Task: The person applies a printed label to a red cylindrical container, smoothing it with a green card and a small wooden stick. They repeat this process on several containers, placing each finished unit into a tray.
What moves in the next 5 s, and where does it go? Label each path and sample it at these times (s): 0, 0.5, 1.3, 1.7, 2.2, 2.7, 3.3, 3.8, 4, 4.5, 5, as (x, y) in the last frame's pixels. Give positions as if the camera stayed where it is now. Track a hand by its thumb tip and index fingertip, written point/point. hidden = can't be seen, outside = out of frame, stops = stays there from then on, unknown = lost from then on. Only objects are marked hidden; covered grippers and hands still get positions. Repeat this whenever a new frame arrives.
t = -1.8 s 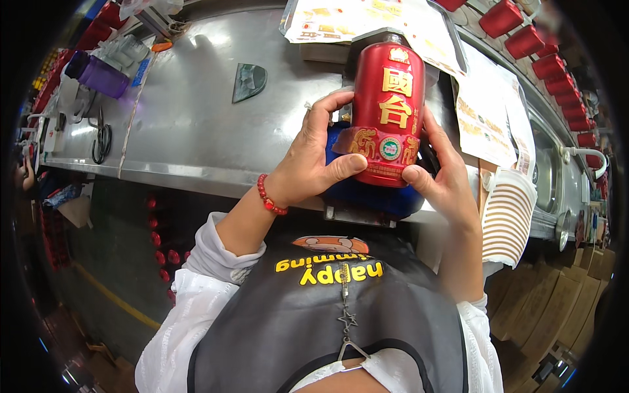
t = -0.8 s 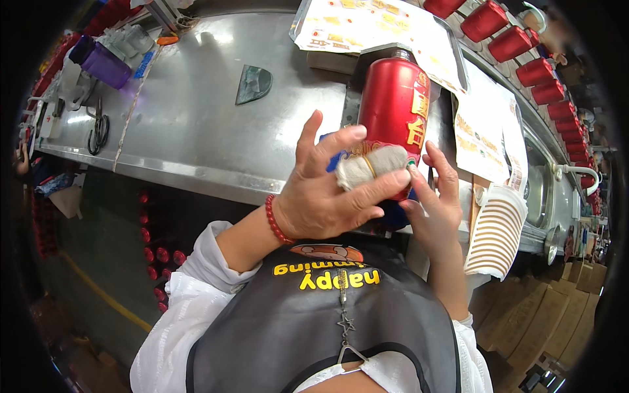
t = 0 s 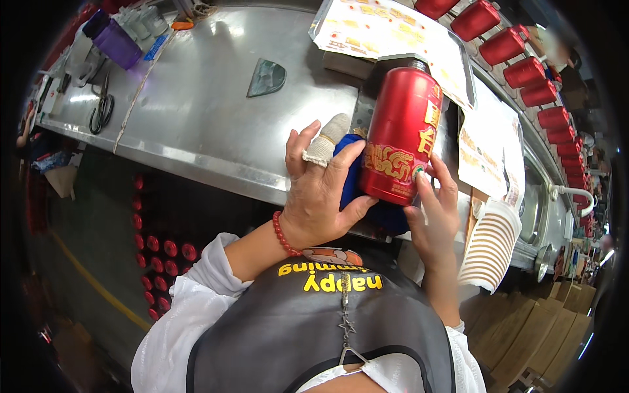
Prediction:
green scraper card: hidden hidden hidden (418, 169) (424, 186) (418, 174) (429, 173) (426, 186) (417, 183) (425, 175) (396, 156)
left hand: (375, 198)/(357, 139) (385, 198)/(376, 123) (384, 205)/(370, 120) (384, 203)/(375, 120) (377, 200)/(359, 124) (370, 190)/(360, 117) (382, 197)/(374, 110) (379, 195)/(365, 115) (375, 194)/(366, 113) (386, 198)/(372, 112) (389, 196)/(372, 116)
right hand: (400, 206)/(413, 174) (395, 207)/(416, 171) (392, 209)/(413, 171) (424, 159)/(435, 141) (436, 174)/(433, 166) (426, 160)/(431, 153) (423, 175)/(435, 161) (437, 170)/(435, 168) (428, 165)/(429, 161) (438, 161)/(439, 140) (406, 143)/(412, 110)

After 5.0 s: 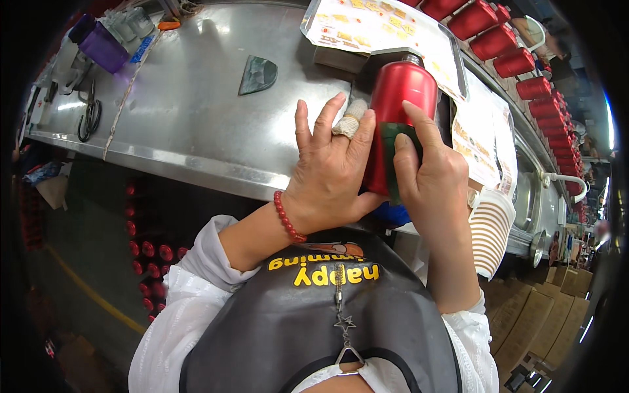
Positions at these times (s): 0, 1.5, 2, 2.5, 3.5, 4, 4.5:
red bottle with gold lettering: (400, 116) (389, 126) (388, 129) (384, 121) (409, 128) (402, 129) (402, 129)
green scraper card: (395, 152) (407, 173) (432, 179) hidden hidden hidden hidden
thin gold strip decal: hidden hidden hidden hidden (410, 215) (397, 198) (384, 187)
left hand: (387, 191)/(369, 112) (377, 200)/(354, 115) (387, 123)/(398, 81) (346, 204)/(342, 123) (408, 210)/(405, 185) (392, 197)/(383, 188) (360, 177)/(351, 176)
right hand: (405, 139)/(410, 106) (418, 162)/(415, 156) (446, 173)/(441, 167) (485, 197)/(489, 183) (415, 214)/(424, 211) (398, 203)/(407, 198) (401, 192)/(412, 191)

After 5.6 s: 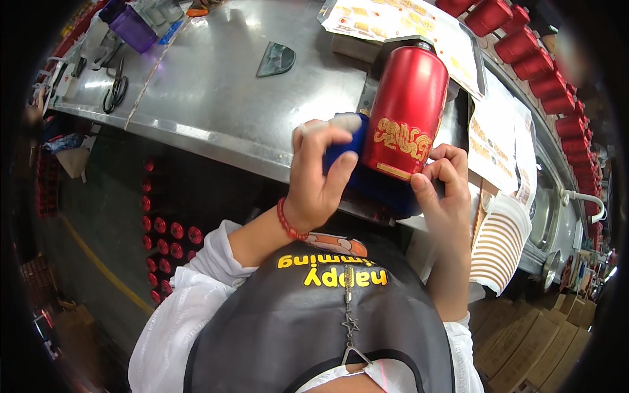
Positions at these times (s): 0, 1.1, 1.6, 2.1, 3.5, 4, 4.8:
thin gold strip decal: (394, 172) (410, 180) (413, 180) (415, 182) (407, 176) (409, 175) (397, 172)
left hand: (358, 158)/(345, 133) (368, 189)/(392, 203) (367, 187)/(384, 201) (369, 184)/(385, 195) (368, 182)/(381, 194) (366, 184)/(380, 193) (356, 184)/(369, 190)
right hand: (409, 175)/(425, 181) (425, 191)/(433, 190) (431, 187)/(434, 194) (429, 193)/(435, 196) (421, 185)/(429, 188) (420, 182)/(427, 186) (416, 181)/(426, 187)

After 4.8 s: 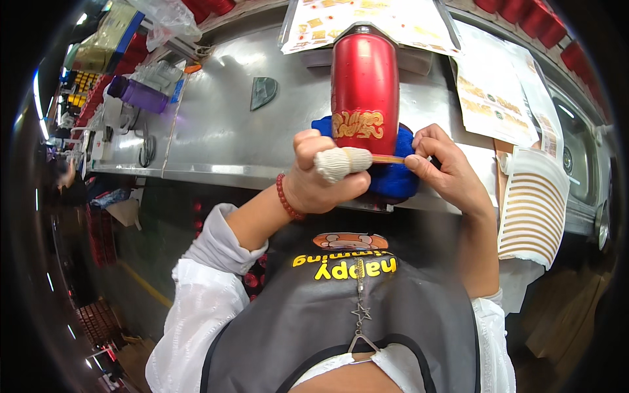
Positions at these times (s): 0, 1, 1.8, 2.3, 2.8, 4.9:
thin gold strip decal: (384, 159) (381, 158) (364, 157) (374, 159) (374, 160) (356, 159)
left hand: (350, 181)/(359, 183) (348, 177)/(359, 182) (364, 159)/(360, 112) (369, 151)/(337, 89) (367, 151)/(333, 84) (358, 160)/(333, 106)
right hand: (406, 162)/(422, 166) (399, 159)/(415, 162) (409, 157)/(410, 146) (403, 187)/(388, 160) (402, 189)/(387, 157) (399, 154)/(401, 144)

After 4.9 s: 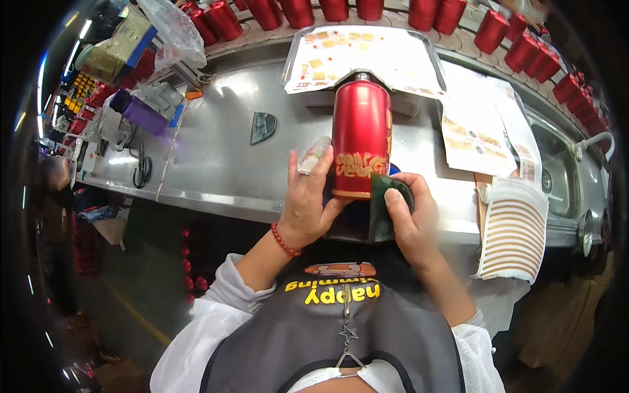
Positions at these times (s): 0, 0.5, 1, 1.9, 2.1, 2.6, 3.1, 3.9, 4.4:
red bottle with gold lettering: (361, 138) (367, 126) (361, 137) (342, 148) (344, 148) (361, 147) (364, 139) stops
thin gold strip decal: (352, 195) (353, 195) (353, 195) (339, 215) (343, 215) (357, 211) (364, 199) (362, 205) (360, 202)
square gold character decal: hidden hidden hidden (526, 176) (528, 174) (494, 157) (395, 121) (374, 137) (375, 138)
left hand: (353, 196)/(334, 146) (372, 194)/(378, 148) (360, 198)/(349, 150) (334, 207)/(304, 162) (337, 208)/(308, 162) (354, 204)/(324, 152) (369, 200)/(337, 135) (357, 122)/(342, 100) (353, 114)/(348, 98)
right hand: (391, 191)/(392, 181) (399, 191)/(399, 183) (390, 197)/(390, 188) (532, 146)/(536, 149) (536, 135)/(540, 139) (506, 113)/(511, 112) (407, 99)/(417, 98) (400, 120)/(391, 99) (386, 148)/(379, 115)

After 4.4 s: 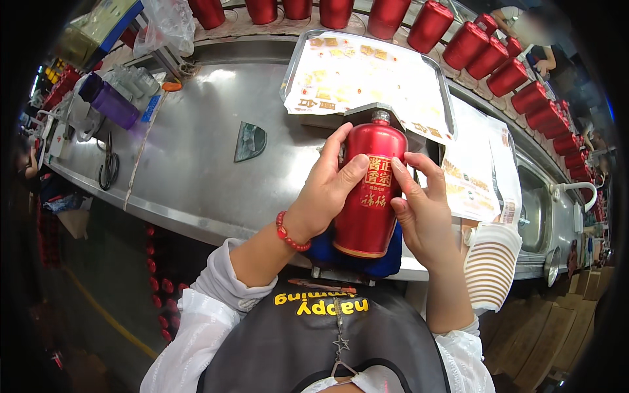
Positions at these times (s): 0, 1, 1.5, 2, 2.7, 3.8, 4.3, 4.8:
green scraper card: hidden hidden hidden (393, 175) (396, 175) (411, 159) (388, 261) (467, 93)
square gold character decal: (377, 180) (376, 178) (375, 176) (379, 175) (376, 175) (375, 174) (379, 176) (365, 187)
left hand: (364, 158)/(354, 129) (372, 175)/(348, 131) (369, 174)/(347, 129) (364, 164)/(350, 129) (352, 142)/(352, 125) (360, 267)/(373, 236) (357, 256)/(348, 195) (353, 109)/(372, 129)
right hand: (391, 199)/(392, 164) (387, 205)/(387, 171) (389, 203)/(386, 170) (401, 188)/(400, 176) (391, 177)/(397, 161) (400, 167)/(410, 157) (383, 244)/(383, 230) (472, 77)/(461, 62)

